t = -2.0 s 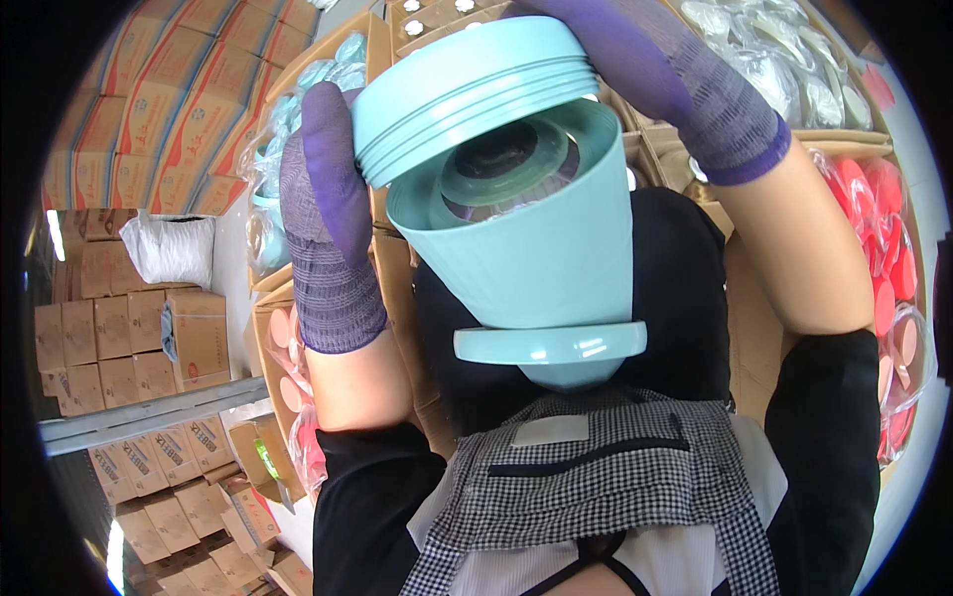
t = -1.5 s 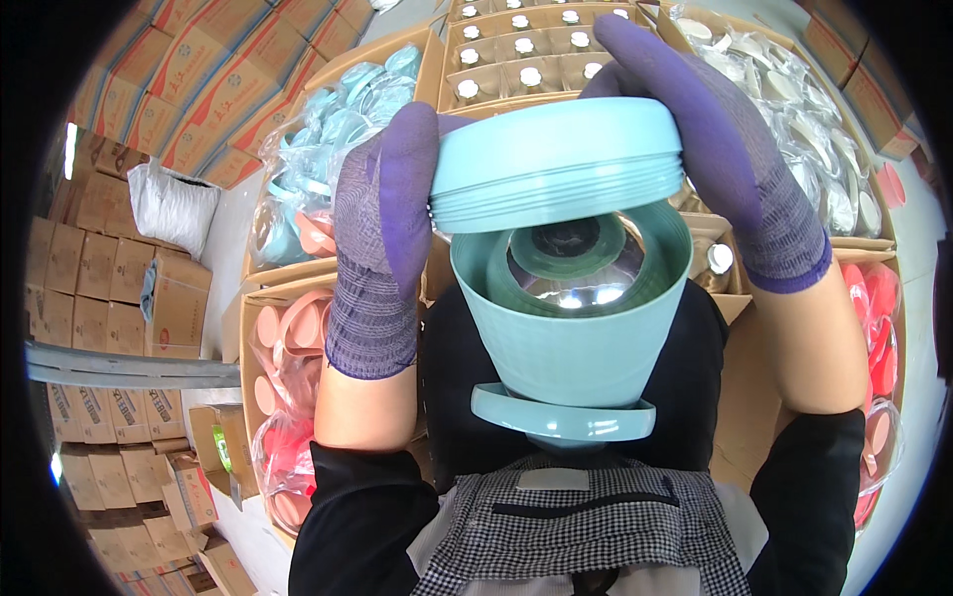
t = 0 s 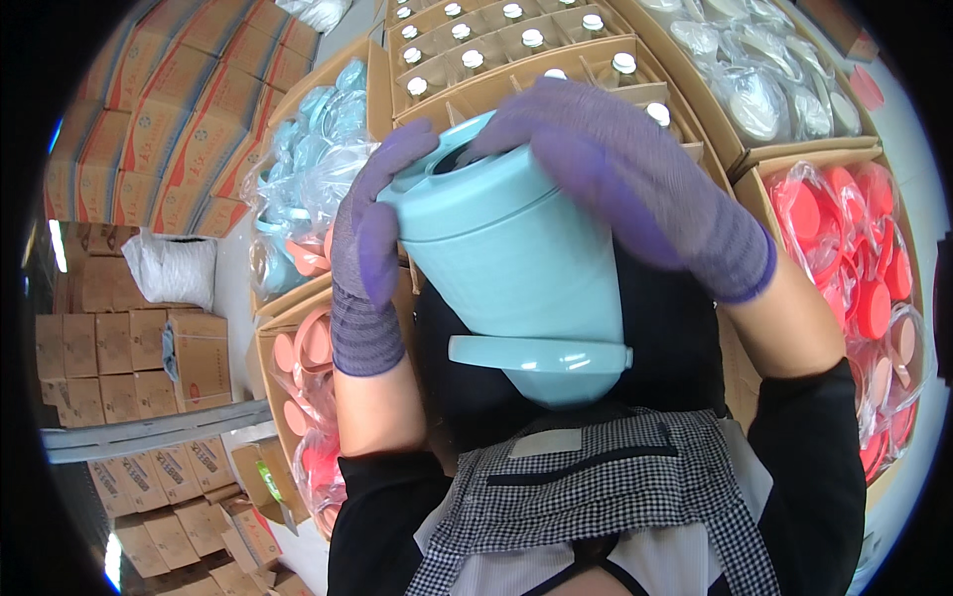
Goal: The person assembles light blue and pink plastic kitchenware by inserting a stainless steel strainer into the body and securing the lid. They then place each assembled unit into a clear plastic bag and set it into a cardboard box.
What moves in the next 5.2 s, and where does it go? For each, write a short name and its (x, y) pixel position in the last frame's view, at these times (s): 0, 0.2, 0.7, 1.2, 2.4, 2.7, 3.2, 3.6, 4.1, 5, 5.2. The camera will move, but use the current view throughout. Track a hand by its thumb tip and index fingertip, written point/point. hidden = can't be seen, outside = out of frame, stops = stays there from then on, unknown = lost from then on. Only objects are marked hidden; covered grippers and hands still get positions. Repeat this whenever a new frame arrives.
light blue thermos body: (529, 291) (546, 280) (525, 320) (565, 361) (516, 281) (545, 300) (533, 262) (539, 275) (516, 263) (542, 267) (535, 277)
light blue base cap: (469, 179) (498, 159) (442, 191) (430, 174) (512, 145) (586, 137) (525, 144) (529, 150) (515, 144) (545, 122) (501, 154)
left hand: (416, 182)/(433, 130) (403, 203)/(416, 144) (348, 152)/(444, 128) (630, 175)/(585, 89) (434, 151)/(466, 118) (561, 178)/(533, 129) (456, 146)/(470, 115) (438, 152)/(448, 120) (437, 149)/(438, 99) (461, 167)/(484, 138) (425, 129)/(462, 132)
right hand: (550, 146)/(490, 126) (580, 35)/(494, 88) (535, 202)/(494, 161) (509, 137)/(483, 125) (574, 131)/(525, 106) (562, 84)/(522, 99) (568, 80)/(522, 97) (566, 115)/(530, 97) (554, 65)/(497, 73) (569, 53)/(521, 79) (590, 169)/(561, 145)

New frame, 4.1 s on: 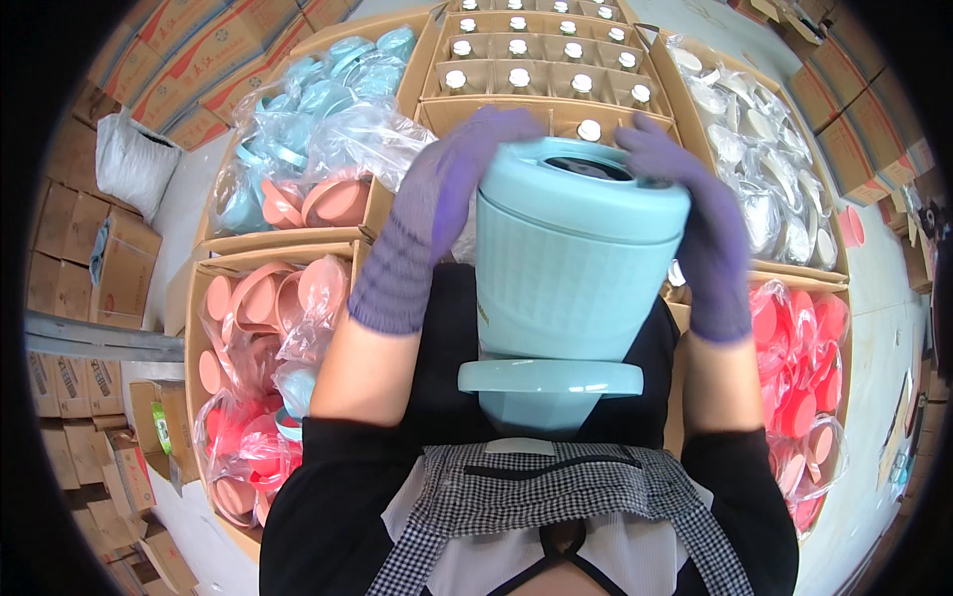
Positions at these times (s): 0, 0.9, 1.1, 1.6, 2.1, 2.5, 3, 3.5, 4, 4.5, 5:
light blue thermos body: (563, 298) (577, 308) (559, 314) (555, 312) (560, 312) (644, 402) (665, 463) (650, 438) (631, 441) (596, 377) (557, 312)
light blue base cap: (584, 186) (613, 178) (559, 188) (563, 186) (617, 197) (789, 354) (827, 476) (772, 467) (752, 465) (771, 248) (598, 186)
clear plastic bag: (380, 146) (380, 146) (380, 146) (380, 146) (380, 146) (380, 146) (380, 146) (380, 146) (380, 146) (534, 233) (549, 91)
left hand: (535, 161)/(552, 115) (569, 194)/(573, 171) (530, 136)/(551, 154) (491, 151)/(537, 170) (559, 177)/(569, 177) (623, 251)/(643, 232) (636, 340)/(611, 318) (605, 319)/(604, 297) (615, 317)/(616, 285) (557, 187)/(547, 193) (448, 107)/(463, 104)
right hand: (676, 148)/(610, 121) (672, 137)/(615, 133) (650, 239)/(629, 207) (632, 221)/(633, 189) (657, 150)/(605, 159) (779, 374)/(770, 329) (802, 478)/(817, 434) (785, 499)/(754, 482) (756, 509)/(747, 465) (824, 195)/(797, 125) (682, 155)/(677, 139)

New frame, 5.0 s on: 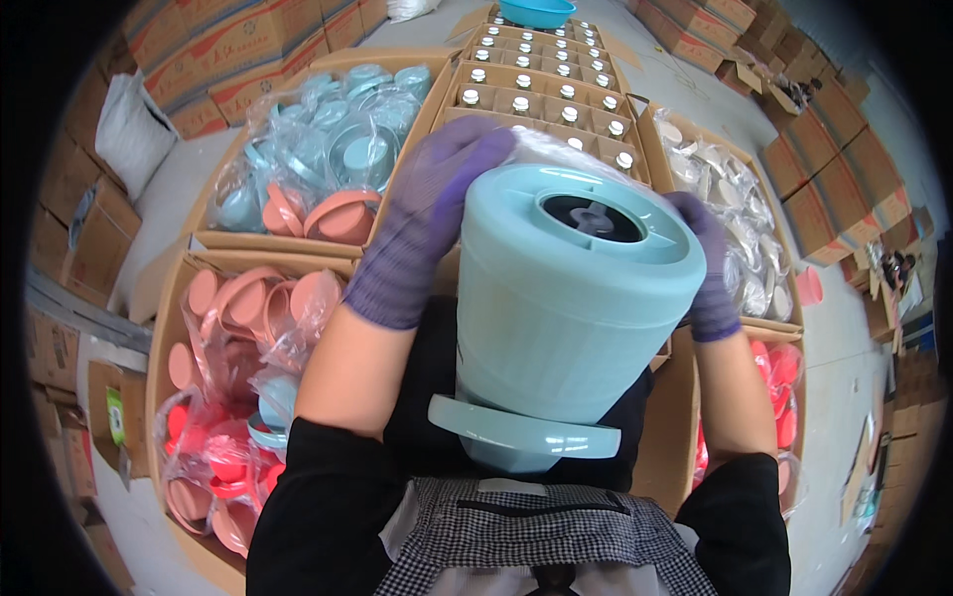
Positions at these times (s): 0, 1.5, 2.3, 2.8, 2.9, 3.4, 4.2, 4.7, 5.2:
light blue thermos body: (554, 335) (420, 401) (244, 548) (129, 434) (135, 428) (181, 409) (218, 390) (229, 389) (229, 389)
clear plastic bag: (566, 153) (531, 432) (317, 479) (157, 403) (160, 406) (206, 406) (240, 388) (251, 387) (251, 387)
left hand: (489, 152)/(497, 152) (245, 325)/(254, 280) (79, 473)/(60, 390) unknown
right hand: (660, 217)/(656, 204) (696, 411)/(653, 370) unknown

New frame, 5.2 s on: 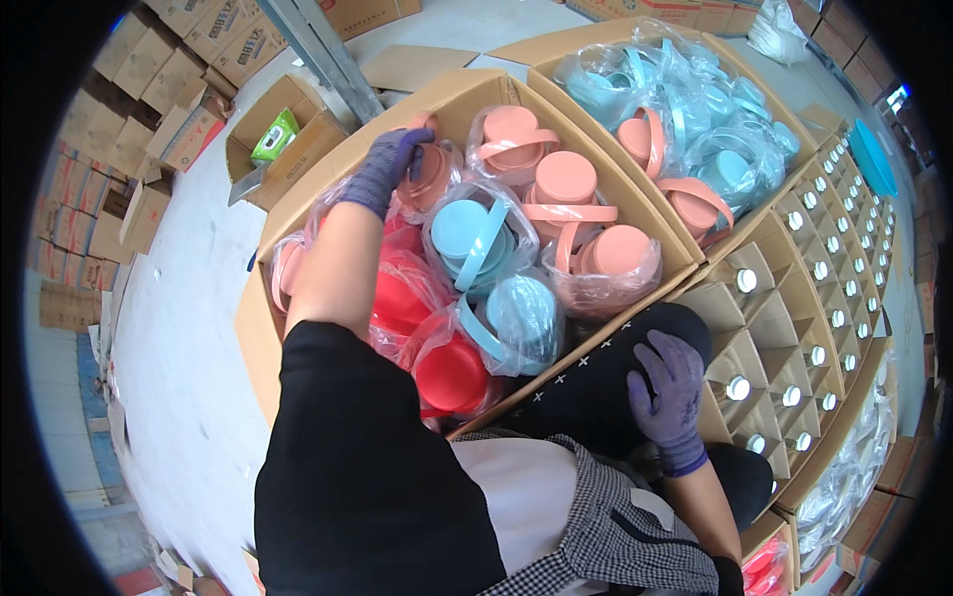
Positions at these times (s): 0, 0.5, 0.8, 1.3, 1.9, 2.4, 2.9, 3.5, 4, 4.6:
pink thermos body: (421, 164) (342, 122) (422, 102) hidden (776, 518) (769, 521) (725, 408) (710, 362) (760, 394) (753, 499)
pink base cap: hidden hidden (640, 225) hidden (881, 440) (856, 457) (799, 287) (768, 161) (834, 207) (819, 442)
clear plastic bag: (432, 182) (422, 177) (532, 169) (665, 255) stops
left hand: (436, 136)/(432, 141) (189, 121)/(243, 106) unknown
right hand: (635, 377)/(641, 346) (644, 247)/(642, 219) (638, 151)/(631, 151) (848, 164)/(796, 144) (888, 410)/(881, 384) (851, 457)/(862, 443) (714, 536)/(760, 506) (710, 511)/(686, 477) (719, 526)/(695, 506) (801, 484)/(819, 461)

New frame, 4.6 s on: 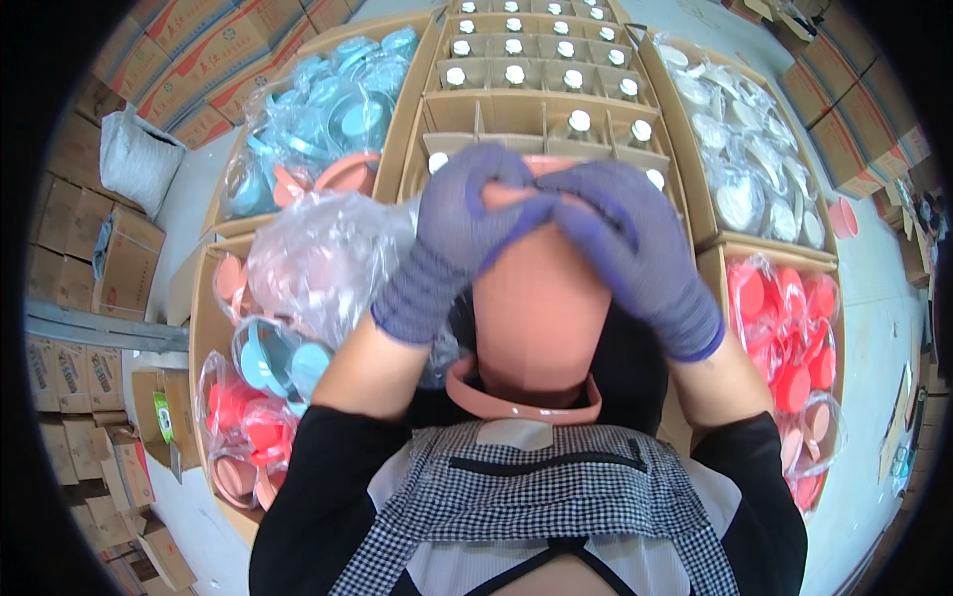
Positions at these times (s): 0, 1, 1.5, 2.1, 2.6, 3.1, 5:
pink thermos body: (539, 305) (565, 285) (581, 261) stops
pink base cap: (539, 186) (581, 193) (547, 66) (594, 164) (608, 151) hidden (622, 165)
clear plastic bag: (335, 268) (335, 268) (335, 268) (364, 250) (382, 238) stops
shiny silver thermos liner: (439, 167) (439, 167) (439, 167) (439, 167) (452, 174) hidden (578, 218)
left hand: (551, 209)/(525, 187) (534, 198)/(544, 140) (561, 91)/(559, 74) (421, 266)/(422, 254) (462, 174)/(446, 159) unknown
right hand: (582, 232)/(583, 191) (661, 162)/(656, 104) (566, 104)/(563, 45) (566, 144)/(565, 95) (543, 150)/(537, 101) (516, 119)/(500, 77) (621, 195)/(622, 162)

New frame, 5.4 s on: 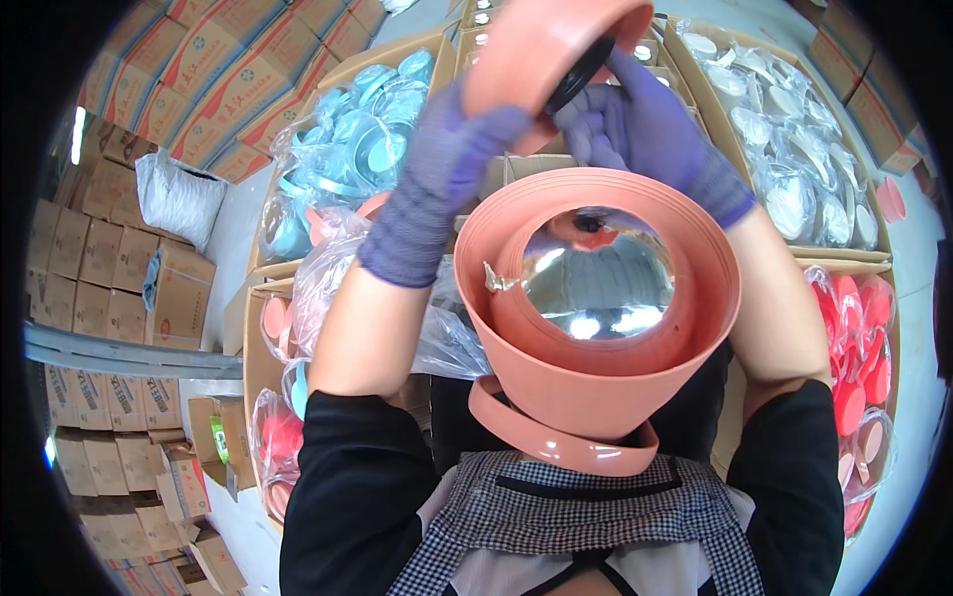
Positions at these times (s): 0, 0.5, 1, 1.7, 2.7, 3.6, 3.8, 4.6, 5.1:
pink thermos body: (584, 365) (578, 391) (588, 332) (572, 344) (607, 337) (612, 429) (605, 414) (623, 426) (597, 388)
pink base cap: (554, 60) (593, 238) (604, 200) (585, 214) (631, 204) (705, 429) (689, 397) (769, 363) (703, 293)
clear plastic bag: (380, 305) (380, 305) (380, 305) (380, 305) (380, 305) (380, 305) (380, 305) (370, 285) (364, 236)
left hand: (526, 110)/(526, 59) (476, 387)/(567, 202) (625, 230)/(618, 129) (472, 204)/(497, 147) (570, 299)/(577, 203) (606, 276)/(601, 214) (604, 283)/(594, 220) (373, 248)/(360, 228) (456, 238)/(441, 206)
right hand: (593, 59)/(545, 107) (697, 188)/(664, 113) (666, 174)/(626, 137) (691, 191)/(631, 129) (647, 130)/(604, 131) (683, 468)/(632, 444) (606, 455)/(632, 412) (714, 427)/(758, 350) (502, 107)/(507, 115)

